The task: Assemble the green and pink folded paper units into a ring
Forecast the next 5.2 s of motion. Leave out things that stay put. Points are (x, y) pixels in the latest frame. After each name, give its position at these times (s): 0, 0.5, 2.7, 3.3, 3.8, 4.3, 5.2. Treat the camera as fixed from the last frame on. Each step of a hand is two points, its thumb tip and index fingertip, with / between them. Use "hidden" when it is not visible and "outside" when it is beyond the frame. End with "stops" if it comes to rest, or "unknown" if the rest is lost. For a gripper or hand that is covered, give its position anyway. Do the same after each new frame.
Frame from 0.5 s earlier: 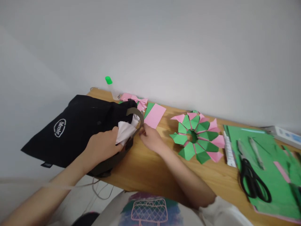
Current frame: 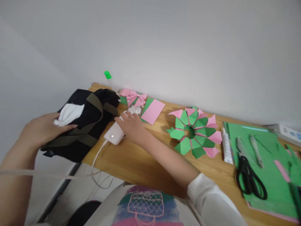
black tote bag with olive straps: (82, 122) (78, 127) stops
large white tissue sheet: (69, 114) (83, 163) (83, 199) hidden hidden (84, 155) (139, 162)
white power bank: (117, 131) (116, 136) (91, 102) stops
long white charging cable: (93, 171) (93, 171) (64, 181) (42, 210) (28, 169) (70, 77) (73, 149)
left hand: (77, 124)/(67, 123) (95, 155)/(102, 154) (99, 200)/(99, 193) outside unknown
right hand: (125, 127)/(117, 122) (123, 134)/(111, 128) (85, 216)/(88, 210) (95, 179)/(97, 163) (13, 139)/(48, 118) (74, 58)/(76, 71) (115, 120)/(108, 110)

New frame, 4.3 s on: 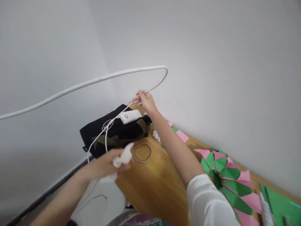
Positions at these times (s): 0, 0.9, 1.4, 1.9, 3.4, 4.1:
large white tissue sheet: (120, 161) (157, 191) (120, 180) (186, 213) (181, 219) (187, 212)
long white charging cable: (134, 100) (109, 151) stops
left hand: (135, 175)/(131, 172) (160, 200)/(162, 180) (130, 179)/(124, 169) outside/(194, 212) unknown
right hand: (140, 89)/(135, 96) (144, 138)/(142, 127) (133, 162)/(132, 157) (213, 218)/(195, 187) outside/(167, 207) (183, 219)/(178, 218)

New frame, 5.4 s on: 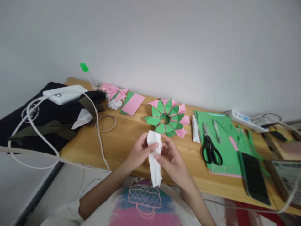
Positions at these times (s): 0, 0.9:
large white tissue sheet: (155, 157) (151, 150)
left hand: (159, 142)/(156, 136) (140, 129)/(146, 133)
right hand: (155, 153)/(159, 135) (152, 149)/(155, 147)

